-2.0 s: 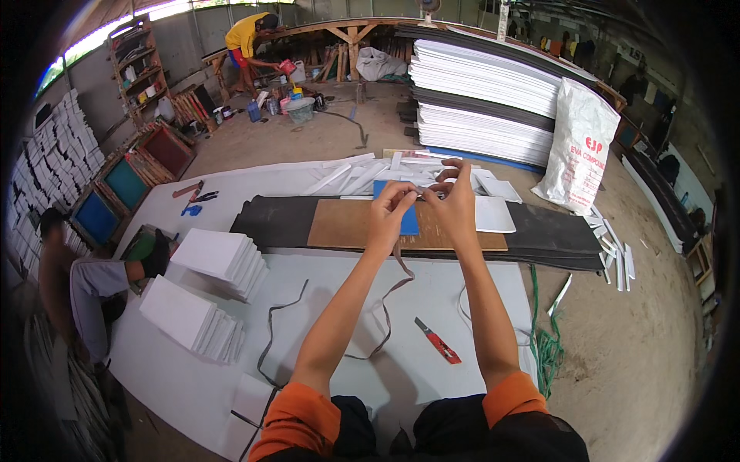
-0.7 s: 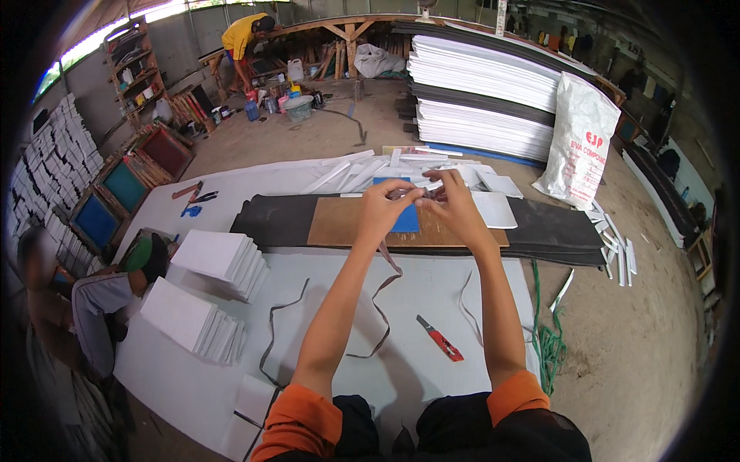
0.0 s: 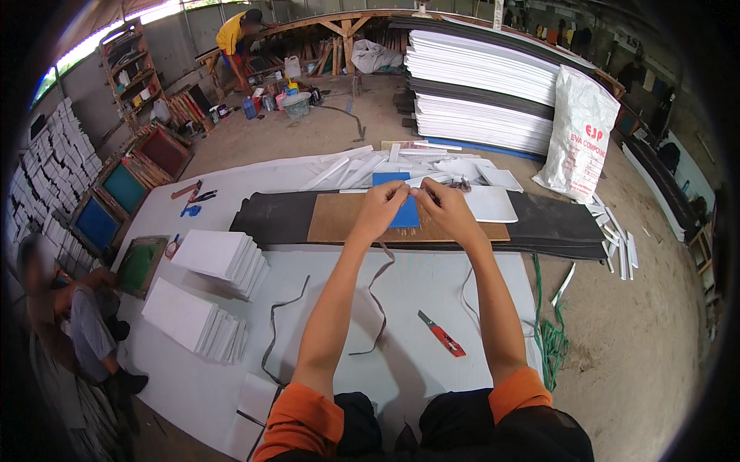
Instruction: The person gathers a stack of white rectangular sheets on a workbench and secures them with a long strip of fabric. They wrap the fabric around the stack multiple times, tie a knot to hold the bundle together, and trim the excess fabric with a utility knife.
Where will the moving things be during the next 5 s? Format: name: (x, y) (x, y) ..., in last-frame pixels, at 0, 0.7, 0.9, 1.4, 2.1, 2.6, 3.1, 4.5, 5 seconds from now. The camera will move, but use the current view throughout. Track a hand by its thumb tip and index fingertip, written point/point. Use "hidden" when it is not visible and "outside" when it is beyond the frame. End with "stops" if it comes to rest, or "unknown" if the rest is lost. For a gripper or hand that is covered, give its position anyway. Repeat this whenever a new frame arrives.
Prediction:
long grey-brown fabric strip: (407, 199) (408, 237) (403, 243) (390, 224) (417, 205) (415, 199) (406, 269) (401, 281) (399, 307)
left hand: (406, 186)/(401, 202) (399, 192)/(400, 197) (396, 197)/(397, 203) (395, 206)/(399, 205) (413, 197)/(411, 195) (398, 181)/(401, 177) (356, 264)/(336, 265) (285, 257)/(308, 264) (325, 289)/(314, 273)
right hand: (415, 194)/(425, 199) (410, 219)/(417, 226) (412, 222)/(417, 231) (453, 186)/(440, 188) (421, 194)/(442, 164) (437, 184)/(453, 165) (450, 263)/(455, 247) (509, 255)/(508, 278) (487, 284)/(495, 279)

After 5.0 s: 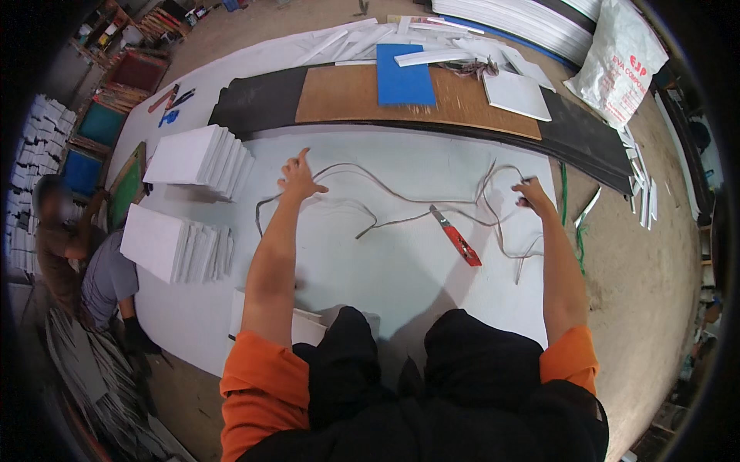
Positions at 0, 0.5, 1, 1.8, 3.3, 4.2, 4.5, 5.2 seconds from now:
long grey-brown fabric strip: (405, 198) (387, 193) (382, 184) (418, 213) (374, 176) (382, 179) (383, 182) (387, 185)
short grey-brown fabric strip: (502, 243) (502, 243) (502, 243) (529, 206) (458, 181) (514, 204) (523, 201) (530, 200)
left hand: (316, 177)/(302, 160) (367, 221)/(373, 212) (335, 210)/(335, 204) (434, 173)/(433, 183) (416, 131)/(434, 143) (449, 176)/(442, 190) (448, 163)/(449, 175) (463, 176)/(468, 166)
right hand: (510, 184)/(519, 178) (396, 235)/(390, 223) (418, 207)/(418, 197) (503, 207)/(508, 201) (449, 214)/(457, 203) (465, 184)/(469, 180) (480, 171)/(485, 169) (474, 176)/(470, 179)

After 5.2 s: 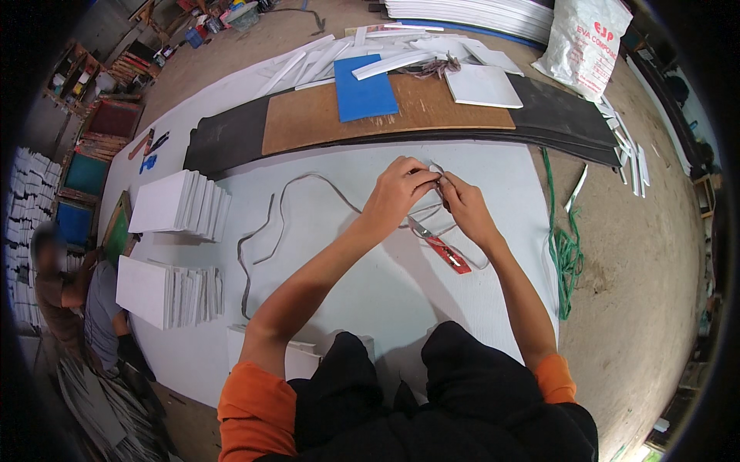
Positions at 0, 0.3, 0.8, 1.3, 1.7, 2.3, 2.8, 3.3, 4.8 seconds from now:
long grey-brown fabric strip: (354, 208) (354, 207) (349, 204) (337, 188) (351, 206) (355, 210) stops
short grey-brown fabric strip: (446, 230) (439, 226) (407, 218) (403, 213) (442, 189) (422, 208) (431, 199) (425, 211) (423, 236)
left hand: (431, 186)/(435, 174) (423, 178)/(424, 177) (426, 181)/(425, 179) (429, 185)/(429, 194) (434, 186)/(434, 177) (430, 184)/(438, 184) (435, 180)/(438, 178) (440, 185)/(436, 179) (435, 183)/(435, 185)
right hand: (443, 183)/(441, 187) (442, 181)/(450, 165) (441, 182)/(448, 165) (439, 192)/(454, 178) (445, 181)/(465, 167) (447, 185)/(460, 171) (447, 186)/(461, 169) (453, 187)/(459, 172) (458, 182)/(473, 176)

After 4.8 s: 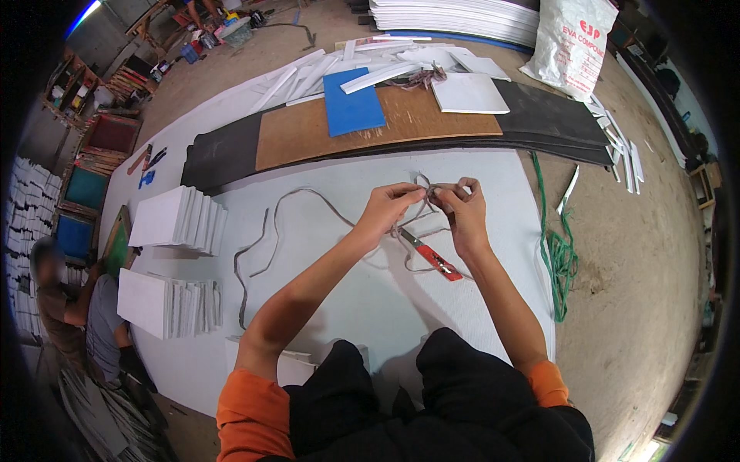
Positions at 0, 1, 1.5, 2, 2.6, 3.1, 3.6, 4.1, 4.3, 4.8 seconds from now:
short grey-brown fabric strip: (410, 245) (407, 246) (432, 214) (423, 253) (436, 220) (447, 212) (448, 228) (436, 228) (438, 227) (433, 212)
left hand: (420, 193)/(421, 195) (412, 189)/(413, 198) (413, 195)/(408, 196) (408, 191)/(404, 196) (415, 186)/(410, 190) (411, 188)/(409, 193) (406, 187)/(399, 193) (418, 194)/(412, 192) (419, 200)/(417, 201) (429, 192)/(432, 185)
right hand: (442, 191)/(458, 184) (426, 198)/(439, 178) (427, 204)/(434, 201) (430, 209)/(434, 206) (431, 198)/(434, 207) (446, 186)/(445, 202) (444, 189)/(449, 186) (439, 204)/(442, 199) (444, 197)/(447, 196) (432, 203)/(436, 203)

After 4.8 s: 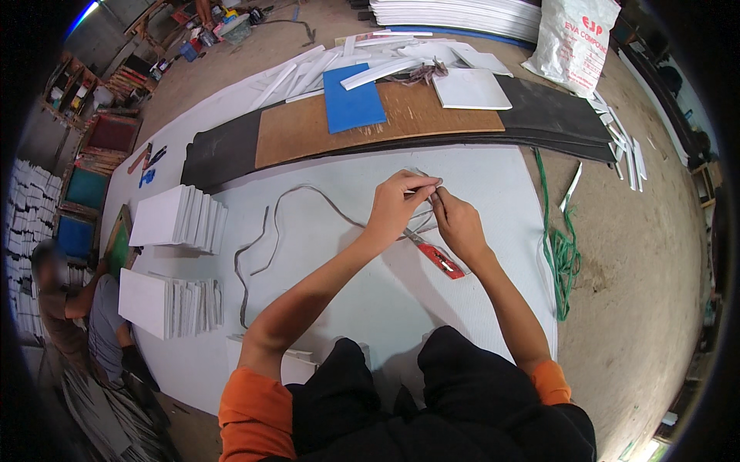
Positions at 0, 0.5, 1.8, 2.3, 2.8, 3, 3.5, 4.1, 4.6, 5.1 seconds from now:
short grey-brown fabric strip: (435, 210) (445, 215) (423, 216) (433, 213) (435, 217) (436, 223) (429, 217) (428, 224) (431, 214) (431, 215)
right hand: (434, 201)/(438, 201) (442, 198)/(442, 200) (444, 196)/(457, 185) (455, 187)/(472, 180) (456, 180)/(473, 171) (454, 182)/(469, 173) (450, 189)/(463, 180) (445, 189)/(455, 180) (445, 188)/(454, 174) (449, 188)/(462, 180)

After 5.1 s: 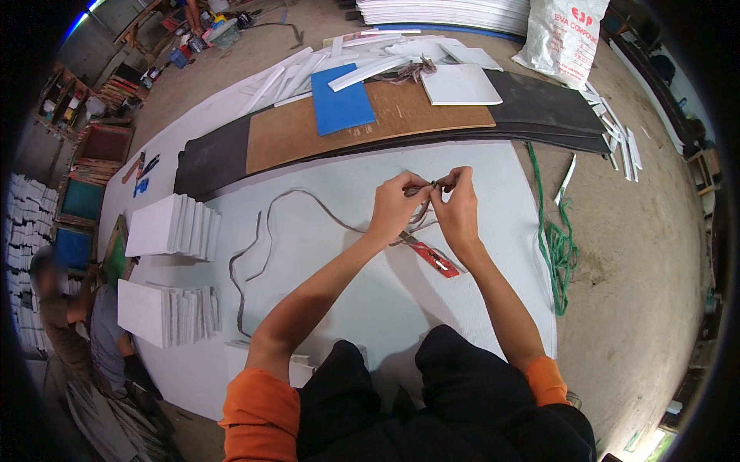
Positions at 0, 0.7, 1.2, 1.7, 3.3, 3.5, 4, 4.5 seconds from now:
long grey-brown fabric strip: (345, 225) (343, 223) (339, 220) (369, 228) (344, 236) (338, 245) (319, 263) (307, 221)
short grey-brown fabric strip: (422, 215) (464, 264) (452, 277) (462, 248) (430, 268) (435, 263) (516, 199) (494, 182)
red utility knife: (430, 254) (430, 254) (430, 254) (416, 244) (482, 264) stops
left hand: (428, 188)/(422, 186) (417, 197)/(411, 194) (406, 211)/(401, 209) (367, 210)/(365, 208) (331, 241)/(344, 228) (334, 248)/(336, 236) (302, 259)/(293, 249) (275, 263)/(271, 258)
right hand: (438, 187)/(450, 178) (429, 199)/(434, 197) (421, 217)/(424, 224) (420, 249)/(425, 230) (379, 275)/(372, 256) (393, 265)/(385, 254) (498, 203)/(507, 185) (409, 220)/(400, 203)

